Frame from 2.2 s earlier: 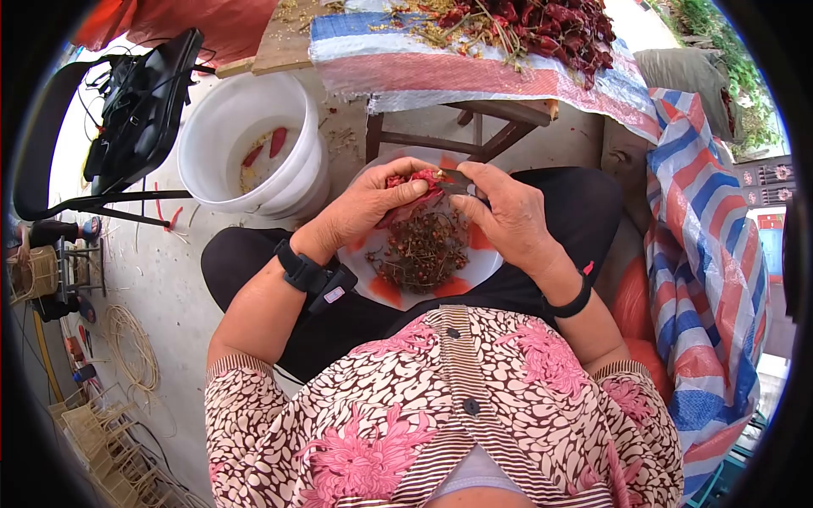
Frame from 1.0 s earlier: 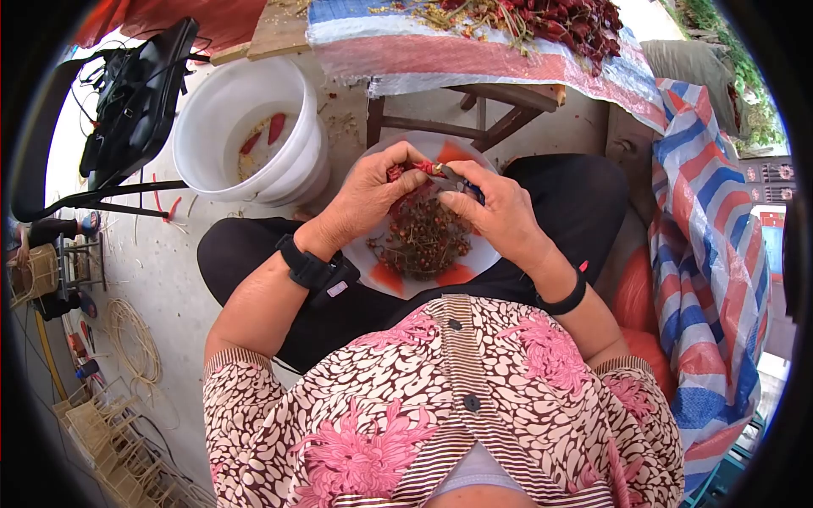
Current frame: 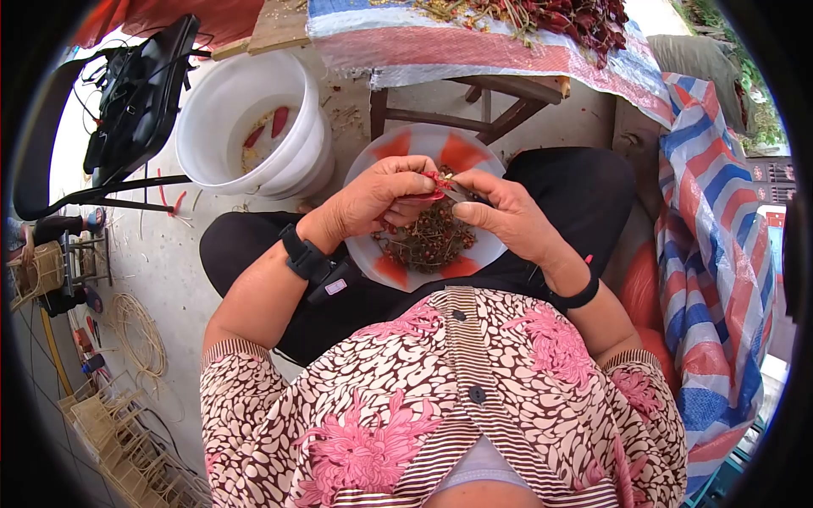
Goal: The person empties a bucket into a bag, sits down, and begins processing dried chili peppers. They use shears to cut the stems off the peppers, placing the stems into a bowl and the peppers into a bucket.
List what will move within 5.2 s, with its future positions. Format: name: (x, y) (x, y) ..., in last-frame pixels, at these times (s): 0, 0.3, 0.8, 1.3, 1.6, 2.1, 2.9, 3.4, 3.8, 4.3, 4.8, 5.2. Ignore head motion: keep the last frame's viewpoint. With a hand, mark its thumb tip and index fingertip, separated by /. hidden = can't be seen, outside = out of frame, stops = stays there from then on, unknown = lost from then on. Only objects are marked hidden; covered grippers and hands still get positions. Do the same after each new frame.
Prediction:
small blue-handled shears: (462, 193) (464, 200) (504, 185) (464, 200) hidden hidden (595, 79) (491, 121) (501, 125) (519, 139) (483, 159) (479, 167)
dried red chili pepper: (429, 189) (431, 200) (430, 217) (259, 104) hidden hidden hidden hidden hidden hidden hidden hidden
dried red chili pepper: hidden hidden hidden hidden hidden hidden (557, 58) (430, 159) (453, 152) (456, 160) (445, 162) (445, 166)
left hand: (433, 181)/(428, 184) (438, 195)/(430, 199) (434, 223)/(428, 223) (278, 106)/(265, 90) (337, 116)/(327, 71) (436, 129)/(447, 100) (448, 119)/(449, 102) (444, 132)/(457, 139) (457, 152)/(469, 150) (456, 161)/(467, 174) (449, 149)/(454, 156) (453, 163)/(457, 169)
right hand: (456, 205)/(445, 190) (455, 215)/(453, 189) (513, 171)/(493, 195) (459, 214)/(464, 195) (458, 222)/(453, 191) (569, 131)/(562, 118) (568, 71)/(569, 69) (461, 130)/(461, 113) (470, 132)/(466, 133) (498, 138)/(488, 153) (473, 175)/(488, 149) (470, 180)/(479, 168)

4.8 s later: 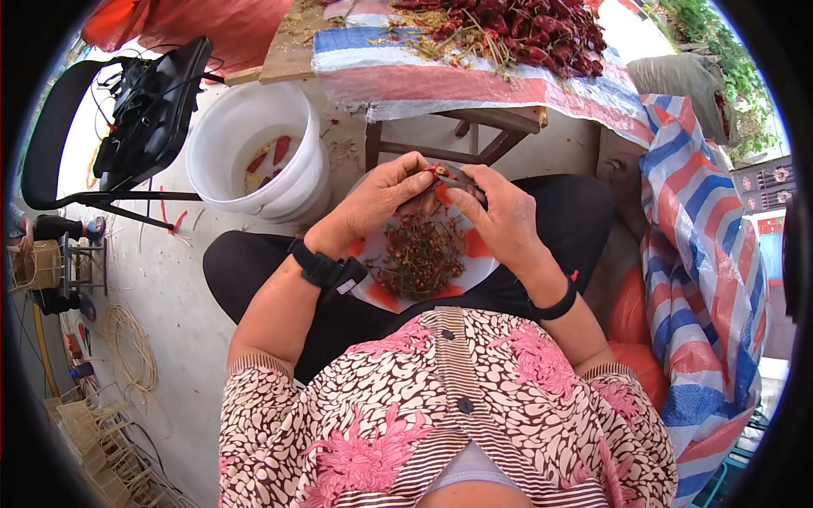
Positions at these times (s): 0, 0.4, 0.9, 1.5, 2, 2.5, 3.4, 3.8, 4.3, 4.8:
small blue-handled shears: (462, 182) (460, 190) (470, 204) (464, 206) (460, 219) (471, 250) (453, 233) (468, 224) (554, 56) (527, 76)
dried red chili pepper: (429, 184) (430, 189) (443, 189) (437, 202) (446, 218) (447, 240) (287, 141) hidden hidden hidden
left hand: (432, 173)/(438, 180) (437, 186)/(440, 192) (442, 185)/(450, 191) (438, 203)/(441, 211) (449, 221)/(450, 226) (436, 239)/(442, 250) (282, 145)/(279, 128) (308, 128)/(310, 105) (361, 135)/(374, 120) (396, 138)/(407, 125)
right hand: (454, 195)/(467, 173) (452, 201)/(461, 191) (482, 181)/(466, 203) (454, 218)/(463, 203) (460, 221)/(458, 232) (476, 230)/(464, 266) (451, 246)/(451, 225) (463, 233)/(455, 192) (549, 60)/(558, 59) (503, 74)/(507, 73)

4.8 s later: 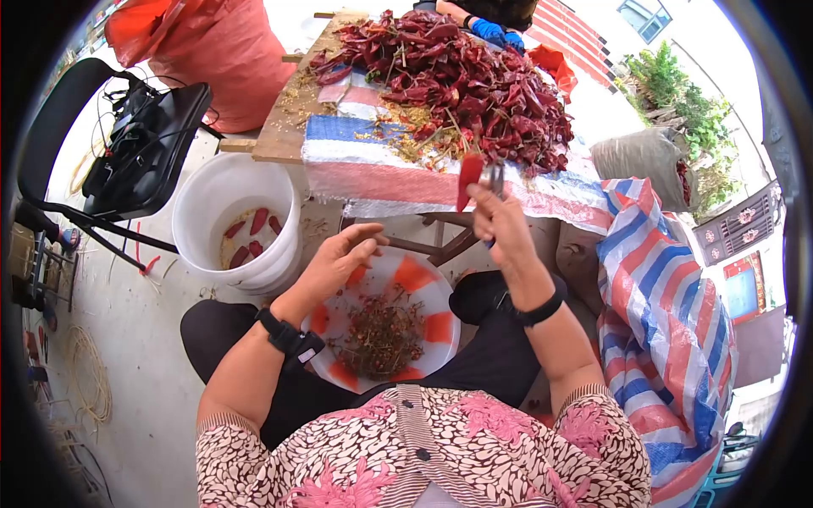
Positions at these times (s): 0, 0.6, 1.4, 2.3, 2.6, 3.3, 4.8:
small blue-handled shears: (494, 190) (411, 268) (414, 269) (412, 276) (410, 281) (420, 285) (455, 294)
dried red chili pepper: (469, 179) (377, 257) (378, 259) (386, 269) (392, 275) (394, 278) (352, 255)
left hand: (373, 243)/(383, 228) (377, 253)/(389, 251) (381, 264)/(385, 263) (392, 276)/(394, 278) (395, 279)/(400, 281) (397, 275)/(403, 288) (353, 260)/(357, 266)
right hand: (474, 188)/(477, 185) (404, 282)/(412, 269) (407, 279)/(410, 269) (406, 286)/(411, 274) (410, 285)/(407, 288) (413, 292)/(422, 281) (441, 288)/(429, 297)

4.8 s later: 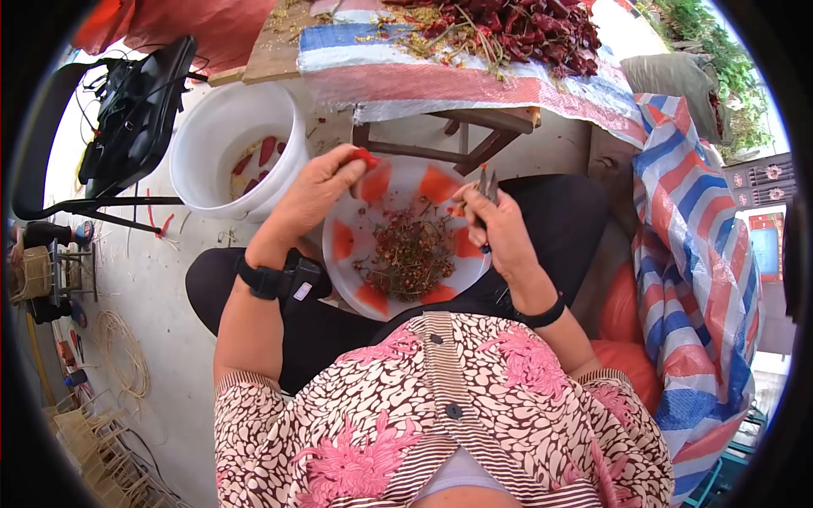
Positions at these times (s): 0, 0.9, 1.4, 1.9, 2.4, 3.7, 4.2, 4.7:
small blue-handled shears: (486, 197) (543, 54) (516, 96) (445, 171) (438, 190) (467, 201) (464, 190) (528, 115)
dried red chili pepper: hidden hidden (463, 87) (395, 161) (406, 182) (422, 206) (440, 245) (266, 133)
left hand: (364, 164)/(370, 171) (325, 122)/(330, 105) (392, 154)/(387, 105) (397, 168)/(400, 161) (408, 178)/(412, 190) (423, 196)/(431, 216) (437, 234)/(439, 252) (267, 138)/(264, 119)
right hand: (470, 190)/(458, 201) (530, 55)/(539, 52) (493, 84)/(483, 91) (442, 162)/(426, 185) (424, 194)/(428, 181) (437, 210)/(440, 187) (456, 174)/(449, 191) (484, 177)/(488, 170)

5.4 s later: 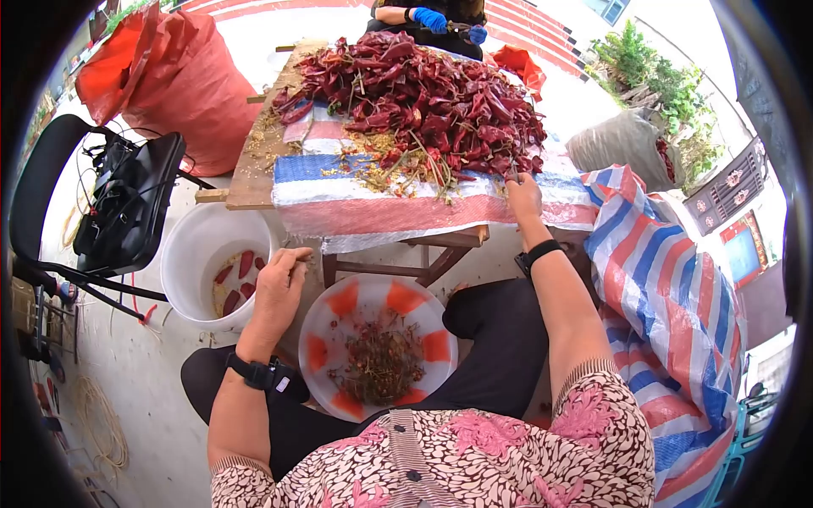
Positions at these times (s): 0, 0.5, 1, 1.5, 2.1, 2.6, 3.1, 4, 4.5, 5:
small blue-handled shears: (513, 171) (461, 253) (437, 259) (512, 155) (491, 202) (401, 294) (482, 233) (500, 179) (403, 286) (399, 298)
dried red chili pepper: hidden (417, 245) (320, 259) (247, 257) hidden hidden hidden hidden hidden hidden
dried red chili pepper: hidden hidden hidden hidden (461, 200) (360, 299) (346, 298) hidden hidden hidden
dried red chili pepper: hidden hidden hidden hidden hidden hidden hidden (466, 173) (376, 286) (360, 296)
left hand: (301, 266)/(308, 251) (359, 298)/(347, 250) (309, 273)/(311, 248) (253, 257)/(235, 227) (341, 286)/(346, 266) (363, 309)/(372, 287) (344, 292)/(352, 297) (287, 270)/(262, 233) (365, 300)/(372, 276) (357, 298)/(365, 287)
right hand: (507, 182)/(512, 179) (448, 243)/(444, 244) (420, 267)/(417, 257) (501, 164)/(506, 161) (471, 199)/(470, 194) (378, 301)/(379, 294) (463, 242)/(465, 234) (476, 181)/(488, 171) (386, 280)/(384, 277) (376, 301)/(377, 289)

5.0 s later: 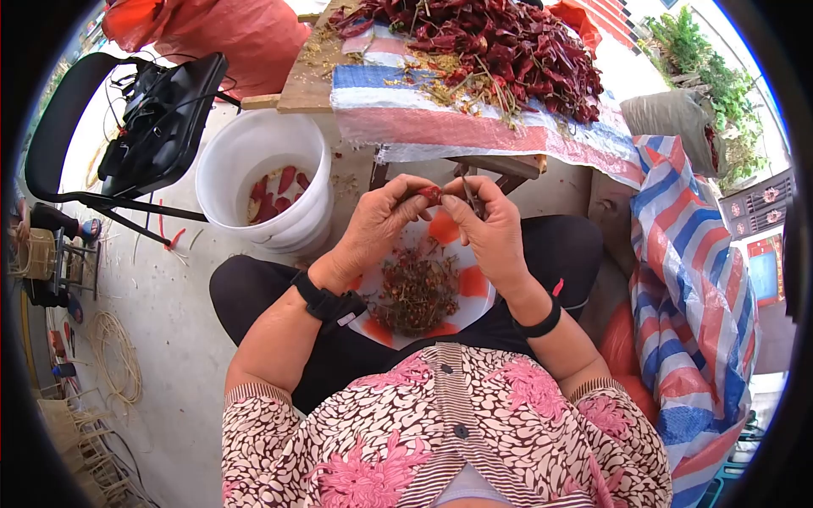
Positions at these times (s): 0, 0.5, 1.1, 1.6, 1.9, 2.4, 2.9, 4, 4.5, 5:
small blue-handled shears: (473, 201) (457, 203) (452, 200) (453, 206) (448, 210) (464, 247) (467, 228) (510, 215) (473, 263) (458, 270)
dried red chili pepper: (428, 196) (413, 184) (418, 190) (423, 197) (426, 203) (437, 212) (435, 218) (449, 258) (388, 194) (297, 170)
left hand: (424, 199)/(432, 189) (409, 187)/(415, 181) (413, 194)/(419, 189) (417, 204)/(419, 194) (423, 211)/(425, 204) (433, 216)/(437, 214) (429, 215)/(434, 220) (451, 257)/(453, 264) (388, 187)/(395, 190) (310, 168)/(292, 140)
right hand: (449, 200)/(448, 189) (442, 213)/(459, 192) (445, 212)/(462, 203) (447, 217)/(464, 211) (447, 222)/(463, 218) (461, 217)/(454, 238) (455, 242)/(464, 227) (519, 197)/(499, 218) (464, 271)/(475, 256) (459, 284)/(452, 261)

